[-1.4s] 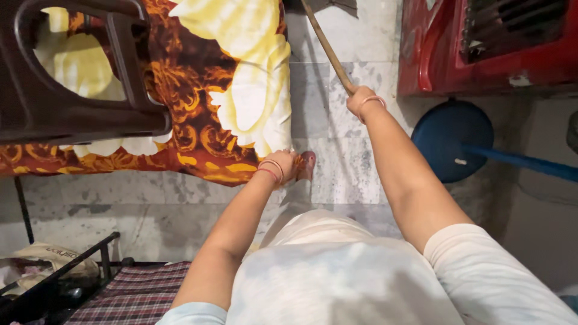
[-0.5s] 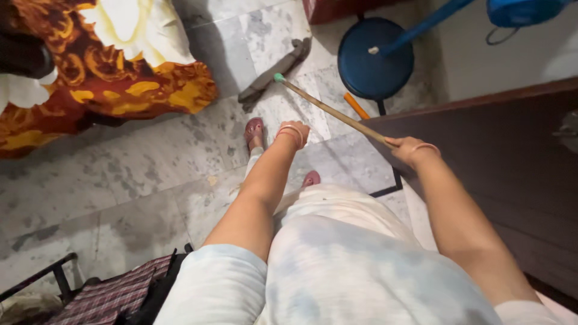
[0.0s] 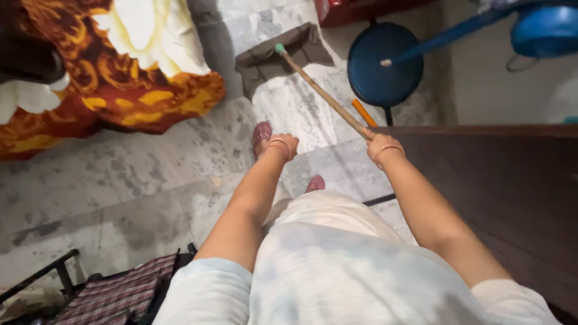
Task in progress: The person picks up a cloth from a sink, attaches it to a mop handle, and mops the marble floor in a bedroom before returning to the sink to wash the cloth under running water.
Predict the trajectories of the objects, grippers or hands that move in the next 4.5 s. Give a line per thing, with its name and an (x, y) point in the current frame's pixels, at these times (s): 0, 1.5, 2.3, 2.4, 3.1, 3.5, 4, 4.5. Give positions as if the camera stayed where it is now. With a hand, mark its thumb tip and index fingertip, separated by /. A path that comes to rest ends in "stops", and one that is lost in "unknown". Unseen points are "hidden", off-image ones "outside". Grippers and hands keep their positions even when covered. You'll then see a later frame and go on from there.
wooden-handled mop with green head: (325, 94) (349, 150) (335, 89) (325, 82) (327, 83) (327, 84) (332, 93) (335, 179)
grey-brown mop cloth: (282, 56) (306, 91) (311, 41) (312, 32) (320, 21) (325, 23) (324, 36) (329, 114)
dark brown wooden door: (506, 199) (506, 199) (506, 199) (506, 199) (484, 193) (464, 225) outside outside
left hand: (295, 153)/(294, 145) (307, 175)/(306, 167) (320, 150)/(336, 131) (323, 142)/(349, 114) (334, 129)/(338, 125) (332, 128)/(335, 124) (308, 127)/(320, 103) (305, 172)/(310, 159)
right hand: (368, 143)/(364, 129) (388, 208)/(383, 194) (354, 151)/(352, 135) (340, 132)/(339, 126) (464, 139)/(487, 145) (379, 119)/(374, 126) (339, 153)/(341, 140) (345, 239)/(347, 230)

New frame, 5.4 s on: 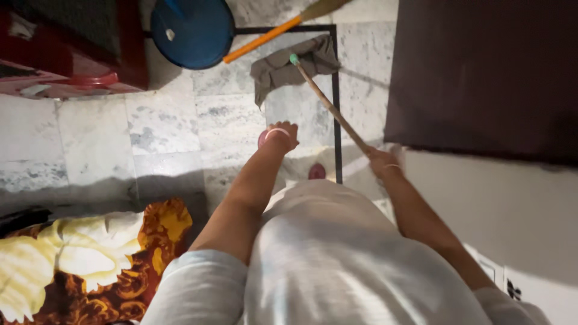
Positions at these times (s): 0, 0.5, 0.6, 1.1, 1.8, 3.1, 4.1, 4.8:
wooden-handled mop with green head: (332, 108) (325, 80) (324, 81) (303, 106) (300, 109) (319, 70) (225, 42) (193, 2)
grey-brown mop cloth: (294, 65) (276, 31) (276, 33) (256, 48) (260, 49) (258, 39) (197, 37) (165, 26)
grass broom with orange handle: (298, 20) (298, 20) (298, 20) (298, 20) (298, 20) (298, 20) (298, 20) outside
left hand: (298, 142)/(293, 132) (250, 123)/(245, 116) (253, 118)/(249, 111) (262, 122)/(256, 111) (250, 135)/(246, 128) (266, 130)/(261, 125) (258, 56)/(257, 46) (212, 12)/(211, 6)
right hand: (368, 155)/(366, 147) (359, 130)/(363, 120) (362, 139)/(365, 125) (349, 160)/(346, 147) (343, 164)/(339, 146) (364, 107)/(362, 101) (253, 40)/(234, 24) (210, 12)/(198, 7)

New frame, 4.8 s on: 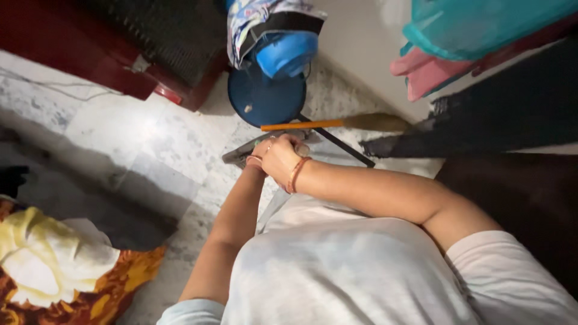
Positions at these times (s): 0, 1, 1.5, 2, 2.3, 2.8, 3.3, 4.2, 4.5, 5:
wooden-handled mop with green head: (282, 147) (261, 143) (268, 126) (263, 120) (259, 116) (265, 111) (272, 93) (270, 121) stops
grey-brown mop cloth: (248, 149) (218, 164) (222, 158) (222, 158) (218, 154) (222, 157) (231, 155) (229, 141) (227, 140) (233, 147)
grass broom with orange handle: (341, 123) (332, 112) (267, 101) hidden hidden hidden hidden (359, 95) stops
left hand: (291, 155)/(292, 146) (273, 143)/(270, 136) (278, 129)/(279, 125) (274, 122)/(272, 116) (271, 118)/(272, 112) (275, 118)/(275, 115) (281, 107)/(276, 99) (282, 127)/(282, 125) (282, 127)/(282, 123) (272, 122)/(274, 114)
right hand: (290, 178)/(284, 164) (266, 152)/(266, 147) (265, 128)/(270, 126) (251, 116)/(255, 113) (251, 116)/(254, 112) (258, 111)/(262, 109) (267, 92)/(272, 89) (269, 124)/(271, 121) (269, 122)/(272, 119) (262, 140)/(262, 129)

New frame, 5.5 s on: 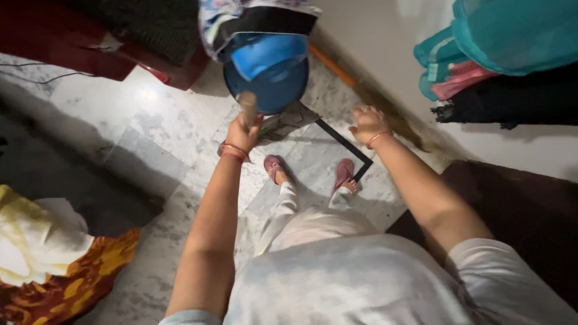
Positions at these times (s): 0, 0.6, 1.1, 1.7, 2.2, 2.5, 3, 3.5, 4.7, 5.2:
wooden-handled mop with green head: (248, 117) (337, 59) (316, 48) (317, 97) (315, 103) (307, 125) (284, 125) (277, 123) (306, 196) (309, 222)
grey-brown mop cloth: (278, 126) (343, 89) (318, 95) (245, 138) (237, 142) (280, 142) (269, 143) hidden (266, 165) (256, 165)
left hand: (261, 118)/(256, 117) (342, 64)/(335, 54) (325, 51)/(315, 42) (329, 98)/(323, 89) (319, 118)/(312, 101) (257, 75)/(253, 74) (275, 74)/(277, 18) (285, 62)/(286, 10) (262, 161)/(255, 141) (225, 192)/(226, 177)
right hand: (350, 130)/(349, 110) (362, 115)/(370, 99) (355, 94)/(354, 85) (355, 112)/(351, 76) (334, 99)/(339, 89) (338, 118)/(342, 117) (304, 117)/(309, 115) (293, 118)/(299, 108) (335, 210)/(339, 202) (339, 257)/(342, 250)

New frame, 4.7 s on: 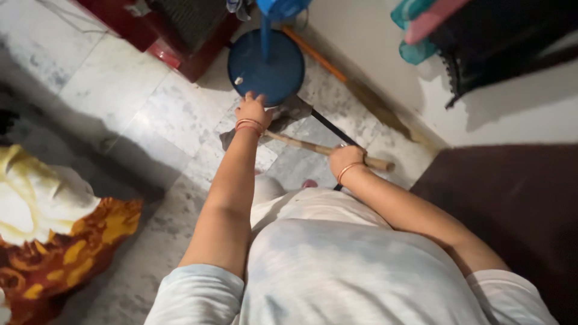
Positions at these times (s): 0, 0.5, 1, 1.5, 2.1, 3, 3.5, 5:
wooden-handled mop with green head: (312, 147) (313, 182) (288, 222) (291, 259) (308, 165) (290, 228) (271, 305) (285, 228)
grey-brown mop cloth: (275, 117) (264, 129) (258, 142) (278, 170) (324, 119) (300, 167) (281, 237) (296, 169)
left hand: (272, 113)/(265, 96) (236, 148)/(236, 137) (224, 183)/(225, 172) (237, 240)/(242, 228) (209, 191)/(217, 183) (217, 210)/(220, 202) (243, 254)/(248, 244) (228, 203)/(233, 197)
right hand: (339, 157)/(342, 151) (344, 211)/(346, 208) (308, 292)/(316, 293) outside (292, 206)/(296, 205) (278, 286)/(281, 283) outside (274, 286)/(283, 274)

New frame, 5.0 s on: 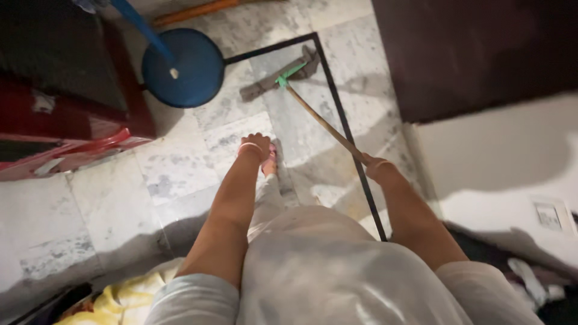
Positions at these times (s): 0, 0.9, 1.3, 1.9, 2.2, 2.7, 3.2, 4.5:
wooden-handled mop with green head: (325, 125) (380, 156) (368, 38) (374, 32) (396, 86) (446, 191) (405, 110) (383, 102)
grey-brown mop cloth: (280, 78) (349, 116) (336, 3) outside (355, 30) (396, 140) (366, 80) (320, 71)
left hand: (268, 150)/(266, 144) (333, 163)/(333, 157) (310, 122)/(307, 115) (317, 112)/(315, 104) (342, 129)/(340, 121) (411, 186)/(411, 180) (342, 156)/(342, 155) (333, 135)/(328, 128)
right hand: (368, 165)/(363, 153) (409, 204)/(405, 196) (398, 79)/(396, 74) (406, 79)/(406, 74) (428, 135)/(426, 129) (495, 238)/(487, 227) (462, 152)/(456, 148) (447, 132)/(434, 121)

